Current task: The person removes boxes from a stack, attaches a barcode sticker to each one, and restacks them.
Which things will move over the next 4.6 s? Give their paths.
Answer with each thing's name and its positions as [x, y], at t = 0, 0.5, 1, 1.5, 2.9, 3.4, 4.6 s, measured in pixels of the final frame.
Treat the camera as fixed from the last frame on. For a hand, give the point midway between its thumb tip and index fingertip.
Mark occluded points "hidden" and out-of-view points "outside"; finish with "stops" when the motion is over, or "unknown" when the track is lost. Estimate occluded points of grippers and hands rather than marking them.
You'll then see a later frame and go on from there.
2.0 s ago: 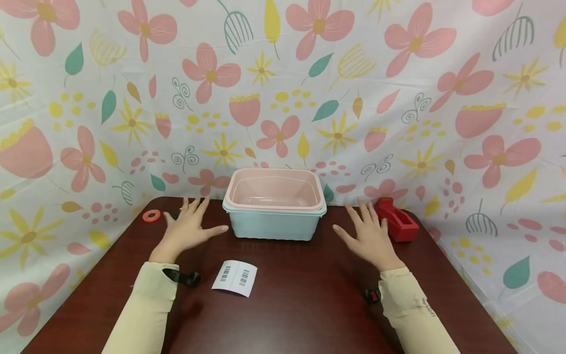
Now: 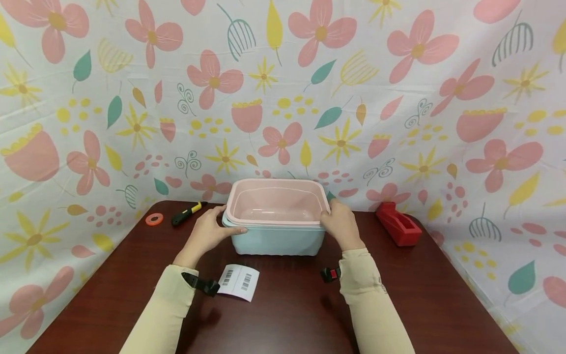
pink plastic tub: [277, 205] [277, 201] [277, 193] [294, 179] [368, 195] [363, 211] [357, 217]
light blue plastic tub: [277, 240] [277, 240] [276, 240] [268, 234] [257, 212] stops
left hand: [245, 217] [247, 217] [245, 218] [240, 215] [224, 212] stops
right hand: [338, 214] [337, 207] [336, 196] [359, 184] [432, 207] [423, 219] [416, 220]

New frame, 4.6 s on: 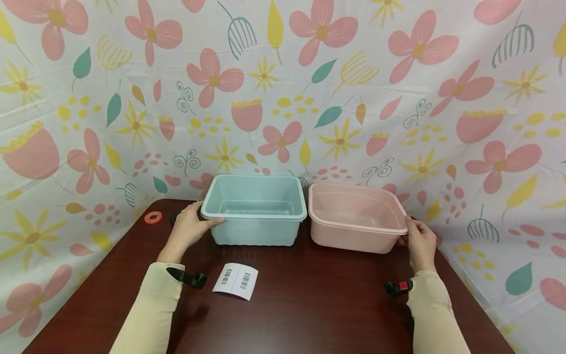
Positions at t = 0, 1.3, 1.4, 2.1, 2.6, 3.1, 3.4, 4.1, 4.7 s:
white sticker backing sheet: [236, 279] [236, 279] [236, 279] [236, 280] [247, 276] [259, 274] [262, 275] [267, 282] [267, 282]
white barcode sticker: [245, 280] [245, 280] [245, 280] [245, 282] [258, 274] [264, 264] [264, 263] [265, 272] [266, 272]
white barcode sticker: [226, 276] [226, 276] [226, 276] [227, 277] [237, 281] [261, 281] [264, 284] [269, 288] [269, 287]
left hand: [222, 210] [224, 213] [223, 220] [244, 274] [258, 268] [275, 266] [277, 269] [277, 276] [277, 275]
right hand: [414, 220] [421, 202] [412, 199] [307, 248] [279, 268] [277, 262] [278, 263] [275, 271] [277, 270]

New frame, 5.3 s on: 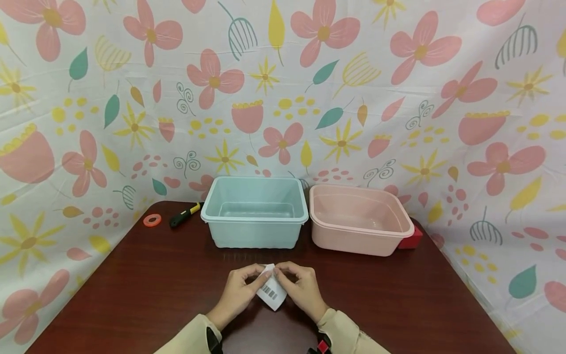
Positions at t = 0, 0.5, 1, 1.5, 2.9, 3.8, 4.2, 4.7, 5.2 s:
white sticker backing sheet: [271, 288] [271, 284] [272, 282] [274, 278] [276, 278] [281, 309] stops
white barcode sticker: [272, 273] [273, 268] [278, 264] [285, 260] [301, 248] [288, 258] [279, 269] [274, 273] [272, 274]
white barcode sticker: [269, 292] [269, 289] [270, 288] [272, 287] [272, 288] [276, 313] stops
right hand: [283, 271] [288, 265] [296, 260] [303, 254] [320, 245] [308, 250] [297, 261] [293, 265] [293, 265]

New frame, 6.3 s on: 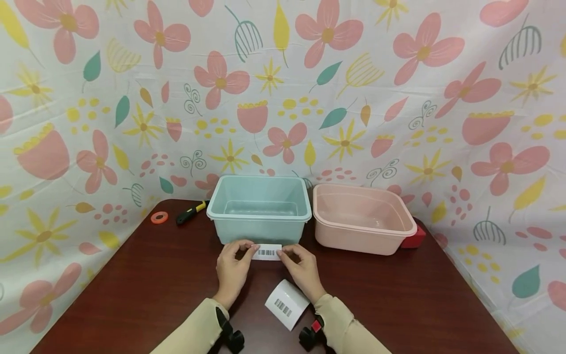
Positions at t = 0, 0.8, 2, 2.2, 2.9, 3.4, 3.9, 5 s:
white barcode sticker: [267, 252] [262, 237] [261, 232] stops
left hand: [265, 246] [261, 233] [259, 228] stops
right hand: [289, 252] [282, 240] [281, 235] [281, 235] [281, 232] [281, 233] [283, 237] [284, 240]

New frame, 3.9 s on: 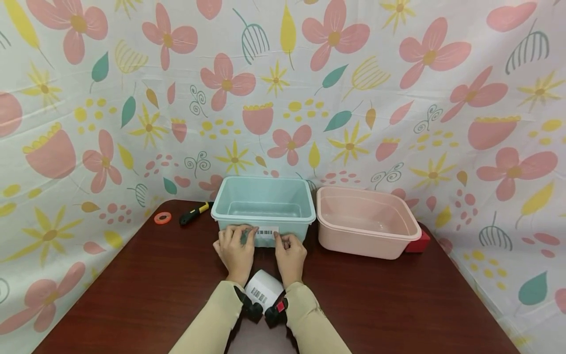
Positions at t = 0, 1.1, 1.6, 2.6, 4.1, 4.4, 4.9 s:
white sticker backing sheet: [264, 289] [264, 289] [264, 289] [264, 289] [292, 300] [292, 296] [297, 288]
white barcode sticker: [258, 295] [258, 295] [258, 295] [258, 295] [281, 304] [281, 300] [288, 292]
left hand: [263, 229] [259, 229] [257, 230] [270, 245] [302, 274] stops
right hand: [287, 239] [288, 242] [288, 243] [291, 246] [301, 279] [304, 277] [312, 269]

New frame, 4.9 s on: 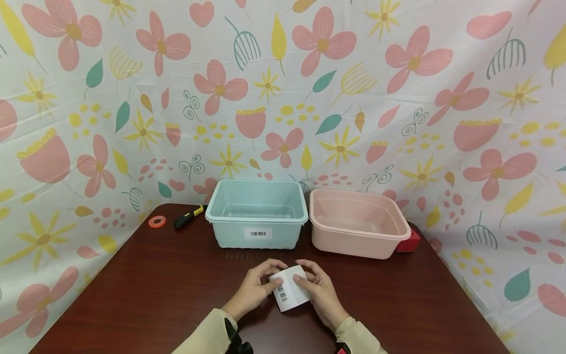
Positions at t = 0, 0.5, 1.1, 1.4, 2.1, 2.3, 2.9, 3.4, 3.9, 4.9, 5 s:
white sticker backing sheet: [290, 288] [290, 288] [290, 291] [290, 293] [293, 292] [293, 292] [295, 291] [295, 291] [296, 287] [307, 276] [307, 276]
white barcode sticker: [281, 292] [282, 292] [281, 294] [282, 295] [285, 295] [285, 295] [287, 295] [288, 295] [287, 290] [293, 274] [293, 274]
right hand: [304, 269] [304, 270] [302, 273] [300, 275] [304, 272] [304, 272] [304, 271] [304, 271] [307, 269] [318, 263] [319, 263]

